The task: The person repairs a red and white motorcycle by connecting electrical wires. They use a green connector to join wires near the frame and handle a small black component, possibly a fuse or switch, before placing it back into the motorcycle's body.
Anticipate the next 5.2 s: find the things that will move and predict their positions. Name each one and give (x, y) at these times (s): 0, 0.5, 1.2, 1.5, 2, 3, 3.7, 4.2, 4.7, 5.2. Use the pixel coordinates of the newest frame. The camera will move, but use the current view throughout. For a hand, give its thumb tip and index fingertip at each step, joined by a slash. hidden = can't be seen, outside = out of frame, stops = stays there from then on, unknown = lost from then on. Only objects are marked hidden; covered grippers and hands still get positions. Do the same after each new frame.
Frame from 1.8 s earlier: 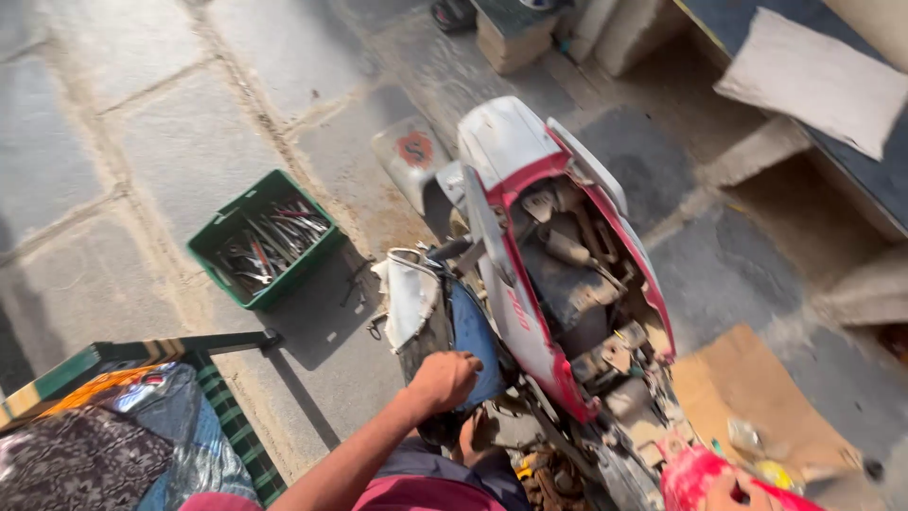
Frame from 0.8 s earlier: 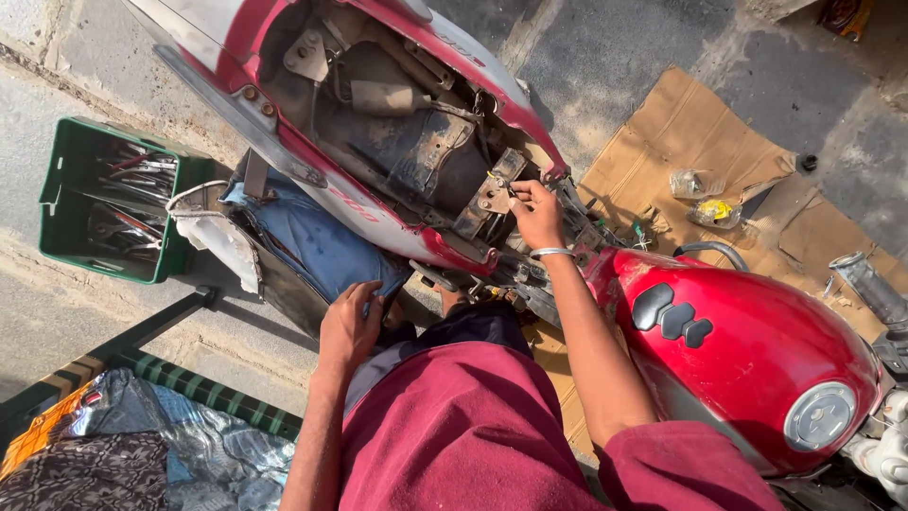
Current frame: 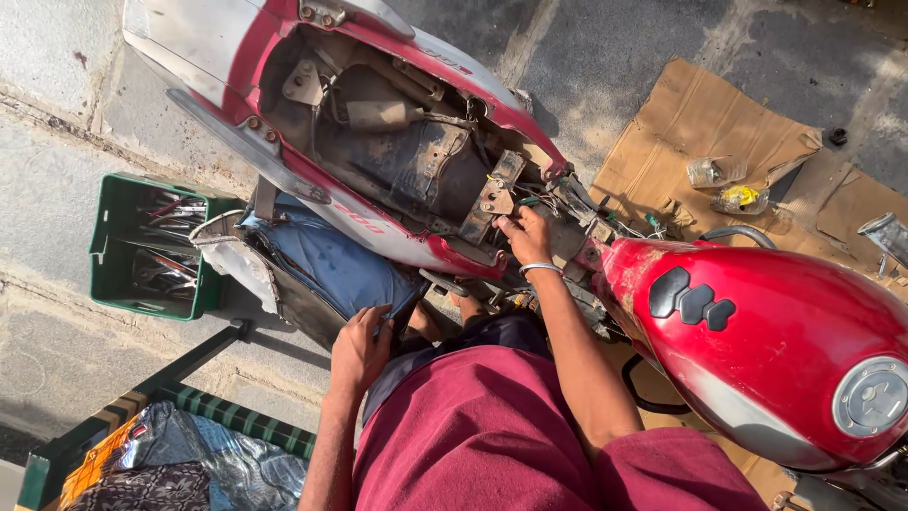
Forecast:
left hand: (389, 319)/(388, 305) (387, 329)/(385, 313) (373, 342)/(372, 328) (371, 340)/(370, 327) (368, 332)/(369, 322) (365, 323)/(364, 312) (366, 322)/(365, 311) (364, 313)/(362, 306) stops
right hand: (501, 218)/(500, 215) (488, 223)/(510, 192) (491, 214)/(520, 187) (491, 215)/(515, 202) (493, 215)/(518, 206) (495, 216)/(518, 187) (495, 214)/(514, 206) (500, 220)/(514, 178) (499, 226)/(513, 192) (500, 235)/(521, 188)

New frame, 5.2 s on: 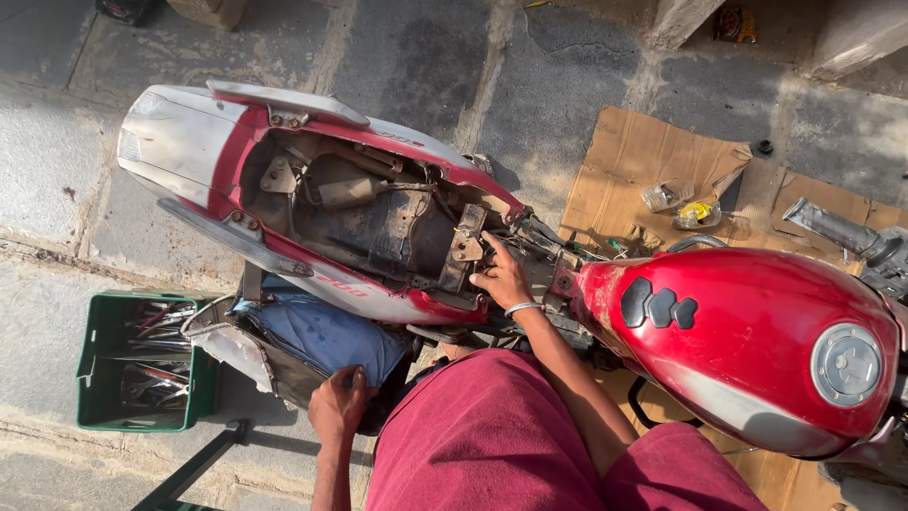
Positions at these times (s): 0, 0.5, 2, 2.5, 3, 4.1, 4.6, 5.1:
left hand: (360, 368)/(359, 369) (363, 367)/(363, 367) (373, 345)/(369, 344) (508, 298)/(505, 268) (509, 276)/(500, 279) (506, 279)/(497, 281) (506, 299)/(503, 294) (492, 290)/(487, 290)
right hand: (475, 279)/(486, 233) (477, 278)/(484, 230) (519, 269)/(516, 263) (517, 279)/(513, 271) (533, 274)/(520, 252) (516, 274)/(514, 269) (530, 271)/(526, 270) (505, 274)/(500, 269)

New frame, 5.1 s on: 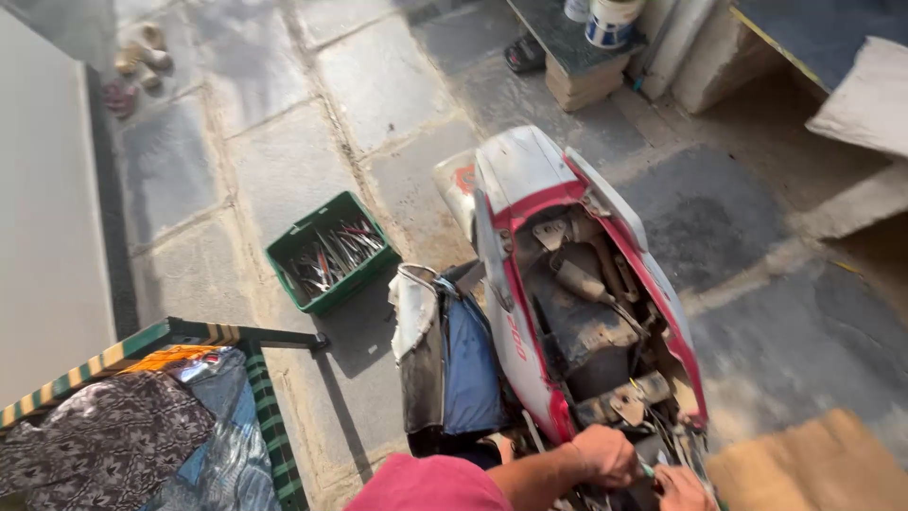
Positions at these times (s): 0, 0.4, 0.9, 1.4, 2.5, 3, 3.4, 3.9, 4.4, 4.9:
teal-green wire connector socket: (645, 468) (668, 471) (671, 468) hidden (645, 460) (668, 465) (674, 469) (672, 471) stops
green connector plug with wires: (653, 473) (672, 475) (680, 470) (698, 476) (704, 482) (703, 482) (684, 475) (675, 473) (670, 479) (666, 479)
left hand: (627, 475)/(621, 469) (679, 496)/(667, 476) (675, 484)/(660, 469) (661, 475)/(649, 467) (643, 468)/(652, 458) (660, 474)/(668, 459) (670, 482)/(674, 464) (672, 484)/(666, 464) (663, 482)/(663, 466) (664, 482)/(664, 463)
right hand: (652, 477)/(651, 468) (689, 488)/(684, 477) (703, 489)/(693, 472) (716, 493)/(711, 476) (702, 491)/(715, 483) (713, 482)/(706, 478) (694, 478)/(695, 477) (687, 480)/(689, 478) (678, 483)/(684, 479) (665, 493)/(676, 486)

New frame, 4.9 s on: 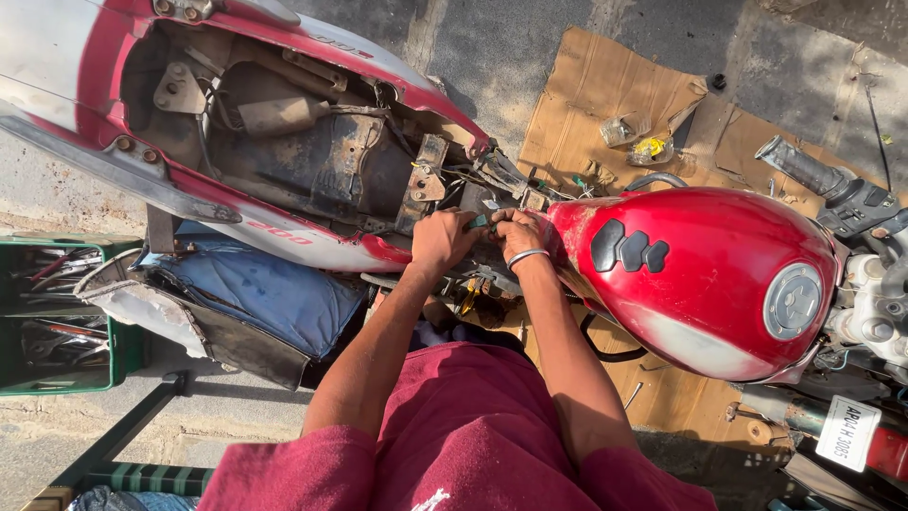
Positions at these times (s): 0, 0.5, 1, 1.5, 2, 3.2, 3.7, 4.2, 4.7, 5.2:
right hand: (497, 229)/(498, 218) (501, 230)/(493, 214) (507, 224)/(496, 209) (498, 221)/(495, 205) stops

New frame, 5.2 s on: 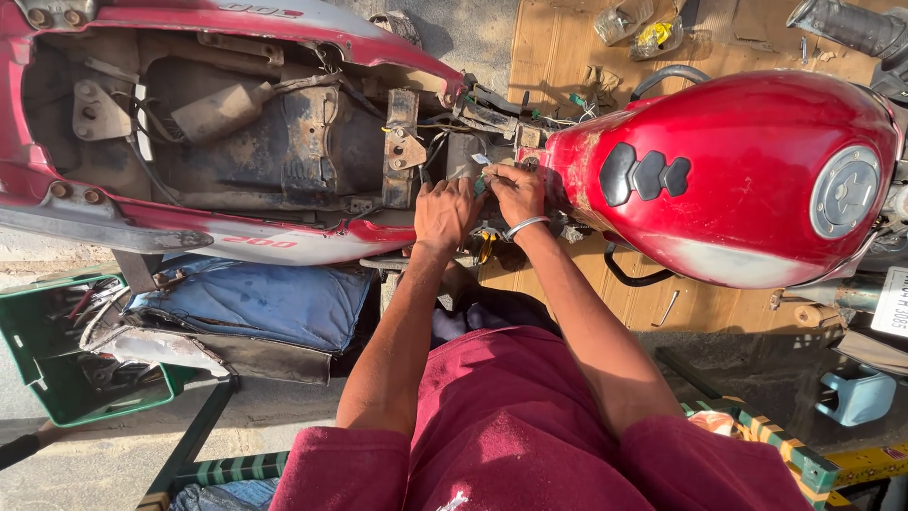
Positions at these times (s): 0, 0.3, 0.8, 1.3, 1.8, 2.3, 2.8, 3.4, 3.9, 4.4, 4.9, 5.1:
teal-green wire connector socket: (480, 186) (480, 184) (482, 189) (473, 190) (472, 191) (475, 188) (467, 177) (460, 182) stops
green connector plug with wires: (485, 180) (484, 178) (486, 184) (480, 186) (481, 187) (483, 185) (471, 173) (462, 173) (461, 173) (458, 178) (458, 176) (454, 166)
left hand: (484, 197)/(464, 191) (485, 200)/(466, 191) (481, 199)/(464, 192) (474, 201)/(461, 198) (474, 202)/(463, 195) (469, 201)/(463, 195) (468, 181)/(462, 178) (457, 182)/(454, 195) (454, 177)/(452, 191) (451, 191)/(447, 195) stops
right hand: (490, 178)/(485, 167) (485, 170)/(488, 165) (482, 179)/(481, 171) (482, 178)/(479, 173) (481, 180)/(481, 177) (488, 181)/(481, 177) (482, 168)/(465, 159) (482, 171)/(476, 168) (479, 166)/(474, 167) (481, 174)/(472, 173) (479, 169)/(472, 170) (464, 156)/(457, 158)

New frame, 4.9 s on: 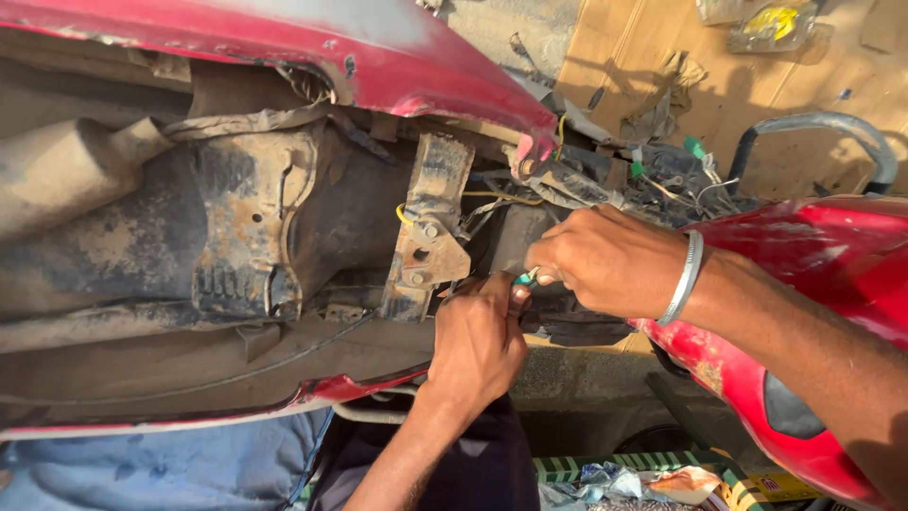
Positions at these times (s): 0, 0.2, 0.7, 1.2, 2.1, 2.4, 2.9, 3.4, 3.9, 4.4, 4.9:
green connector plug with wires: (529, 277) (533, 276) (530, 274) (527, 270) (542, 268) (545, 267) (546, 267) (541, 266) (533, 269) stops
left hand: (521, 292)/(512, 299) (523, 292)/(513, 298) (515, 298)/(510, 289) (509, 301)/(507, 291) (526, 289)/(515, 285) (536, 296)/(515, 282) (536, 296)/(515, 279) (535, 295)/(518, 280) (522, 277)/(506, 300) (515, 282)/(513, 291) (517, 288)/(515, 290)
right hand: (571, 274)/(557, 272) (556, 264)/(538, 257) (540, 267)/(540, 258) (546, 254)/(536, 246) (551, 265)/(545, 249) (564, 269)/(539, 243) (563, 268)/(546, 254) (563, 268)/(548, 251) (563, 259)/(546, 257) (569, 271)/(554, 267) (567, 274)/(549, 266)

